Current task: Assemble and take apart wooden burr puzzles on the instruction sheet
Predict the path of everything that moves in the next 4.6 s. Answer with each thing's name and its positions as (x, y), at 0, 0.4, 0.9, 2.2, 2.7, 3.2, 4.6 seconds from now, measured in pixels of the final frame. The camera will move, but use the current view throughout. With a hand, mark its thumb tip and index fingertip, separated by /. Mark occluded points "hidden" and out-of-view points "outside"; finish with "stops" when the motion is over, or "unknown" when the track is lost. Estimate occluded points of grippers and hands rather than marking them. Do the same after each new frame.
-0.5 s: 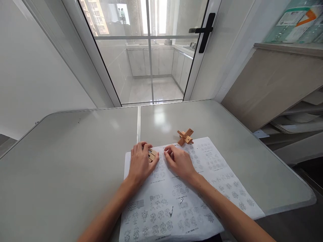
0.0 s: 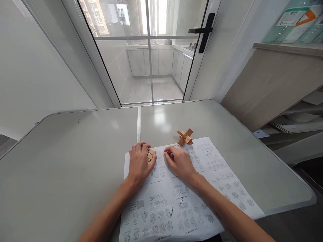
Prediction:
bunch of pale wooden puzzle pieces: (150, 155) (149, 155) (150, 155) hidden hidden hidden (141, 152)
brown wooden cross burr puzzle: (185, 137) (185, 137) (185, 137) (183, 135) (174, 140) (168, 143) (167, 145)
left hand: (154, 152)/(151, 149) (153, 151)/(151, 148) (153, 152)/(151, 148) (158, 156)/(161, 153) (158, 156)/(161, 153) (159, 156)/(161, 151) (160, 157)/(163, 154)
right hand: (167, 154)/(165, 156) (166, 153)/(165, 156) (167, 152)/(165, 152) (175, 145)/(178, 132) (174, 144)/(172, 141) (172, 148)/(169, 146) (171, 150)/(168, 148)

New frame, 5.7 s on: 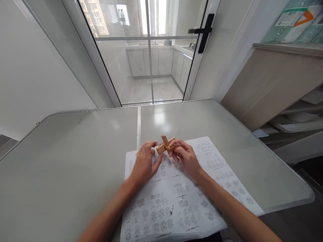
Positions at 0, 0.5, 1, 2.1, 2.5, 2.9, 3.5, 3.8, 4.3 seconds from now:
brown wooden cross burr puzzle: (166, 146) (166, 151) (165, 152) (162, 157) (162, 160) stops
left hand: (161, 155)/(158, 145) (167, 166)/(163, 146) (167, 163)/(164, 149) (169, 172)/(164, 145) (171, 175)/(163, 149) (171, 175)/(162, 148) (172, 172)/(162, 148) (172, 178)/(163, 149) (173, 180)/(164, 149)
right hand: (174, 149)/(172, 149) (178, 154)/(176, 152) (177, 151)/(174, 151) (172, 157)/(172, 157) (170, 159)/(170, 159) (166, 159)/(167, 156) (168, 157)/(168, 156) (169, 158)/(169, 156) (170, 158)/(170, 155)

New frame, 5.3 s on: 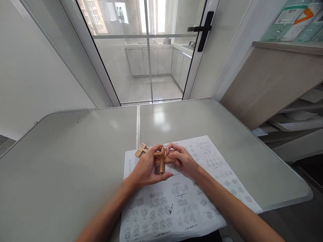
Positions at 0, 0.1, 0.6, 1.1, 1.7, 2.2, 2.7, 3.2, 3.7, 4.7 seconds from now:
brown wooden cross burr puzzle: (162, 159) (162, 159) (161, 160) (162, 161) (160, 153) (158, 151) (158, 152) stops
left hand: (171, 175)/(164, 148) (171, 175)/(165, 148) (172, 175)/(168, 153) (172, 181)/(165, 148) (170, 173)/(159, 144) (164, 166)/(157, 141) (166, 165)/(158, 141) (166, 167)/(159, 143) (168, 169)/(158, 143) (165, 168)/(156, 142)
right hand: (168, 156)/(169, 155) (168, 157)/(169, 156) (168, 161)/(168, 160) (167, 158)/(168, 157) (170, 149)/(167, 150) (167, 150)/(163, 149) (167, 151)/(165, 152) (167, 154)/(170, 154) (166, 153)/(165, 153) (168, 149)/(164, 150)

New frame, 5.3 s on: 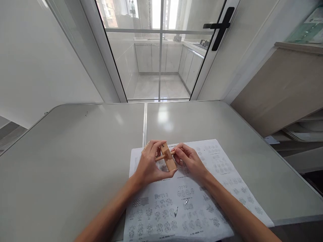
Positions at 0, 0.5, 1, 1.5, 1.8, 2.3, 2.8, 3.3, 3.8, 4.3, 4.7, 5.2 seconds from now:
brown wooden cross burr puzzle: (168, 156) (167, 158) (167, 158) (168, 159) (169, 158) (169, 156) (169, 150) (168, 151) (167, 151) (164, 157) (169, 146) (175, 140)
notched brown wooden slat: hidden hidden hidden hidden hidden hidden hidden hidden hidden (161, 146) (147, 137) (157, 146)
left hand: (173, 168)/(168, 144) (173, 170)/(168, 144) (170, 164)/(168, 144) (169, 162)/(171, 147) (169, 161)/(170, 147) (167, 160)/(171, 149) (173, 160)/(160, 138) (173, 160)/(166, 140) (170, 158)/(165, 139) (163, 152)/(161, 135) (152, 137)/(144, 132) (164, 152)/(154, 139)
right hand: (175, 149)/(174, 156) (175, 151)/(172, 157) (174, 153)/(172, 153) (172, 158)/(177, 167) (173, 158)/(178, 167) (171, 160)/(175, 168) (178, 150)/(179, 160) (176, 151)/(177, 160) (177, 151)/(179, 160) (171, 155)/(175, 163) (179, 145)/(180, 155) (185, 139)/(185, 151)

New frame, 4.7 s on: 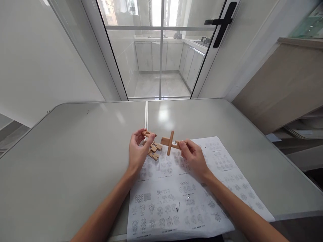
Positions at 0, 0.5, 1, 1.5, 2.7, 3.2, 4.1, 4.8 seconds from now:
brown wooden cross burr puzzle: (171, 143) (176, 137) (171, 142) (170, 153) (173, 149) (171, 150) (169, 143) (170, 144)
notched brown wooden slat: (148, 134) (159, 143) (163, 149) hidden hidden hidden hidden hidden
brown wooden slat with oval slot: hidden hidden hidden hidden (165, 153) (161, 152) (160, 146) (162, 144)
left hand: (153, 134)/(146, 130) (165, 149)/(156, 136) (167, 153)/(162, 139) (177, 166)/(173, 138) (170, 162)/(169, 140) (166, 160)/(166, 140) (167, 152)/(162, 138) (166, 149)/(161, 137)
right hand: (180, 142)/(182, 152) (186, 136)/(187, 148) (182, 140)/(185, 151) (177, 144)/(185, 156) (181, 141)/(189, 152) (182, 141)/(191, 153) (174, 146)/(173, 148) (172, 148)/(170, 149)

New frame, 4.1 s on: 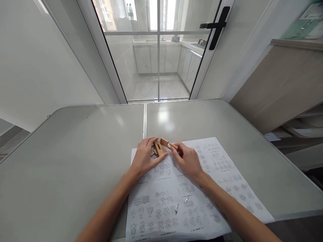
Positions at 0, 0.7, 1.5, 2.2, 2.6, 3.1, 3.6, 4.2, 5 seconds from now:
left hand: (166, 154)/(160, 140) (165, 151)/(160, 139) (149, 137)/(146, 135) (152, 141)/(149, 137) (154, 140)/(151, 137) (155, 141)/(153, 139) (155, 143)/(153, 139) stops

